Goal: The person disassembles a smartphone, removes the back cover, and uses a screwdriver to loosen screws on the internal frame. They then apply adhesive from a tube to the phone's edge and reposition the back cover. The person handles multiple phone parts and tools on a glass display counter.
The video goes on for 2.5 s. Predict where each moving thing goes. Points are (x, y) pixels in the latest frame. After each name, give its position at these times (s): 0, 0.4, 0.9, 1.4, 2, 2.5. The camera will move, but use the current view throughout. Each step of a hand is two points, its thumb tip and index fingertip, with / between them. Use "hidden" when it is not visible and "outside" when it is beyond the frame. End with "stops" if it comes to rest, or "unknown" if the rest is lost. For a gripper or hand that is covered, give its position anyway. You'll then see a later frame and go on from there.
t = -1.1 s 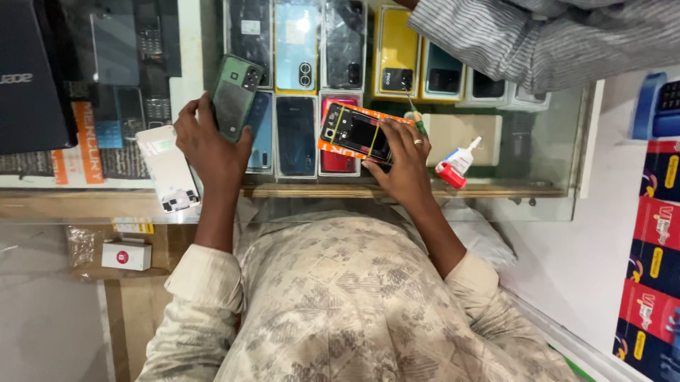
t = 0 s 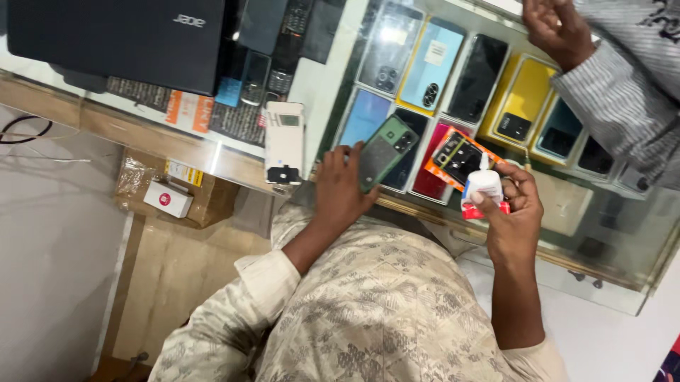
white and red adhesive tube: (483, 191) (440, 204) (434, 198) (415, 184) (404, 160) (406, 157)
left hand: (377, 190)/(359, 143) (401, 205)/(407, 163) (418, 213)/(420, 191) (417, 191)/(421, 176) (406, 148)/(418, 134) (407, 126)/(412, 133)
right hand: (480, 195)/(500, 171) (434, 212)/(446, 192) (438, 191)/(432, 188) (419, 185)/(435, 161) (425, 155)/(432, 138) (425, 135)/(430, 109)

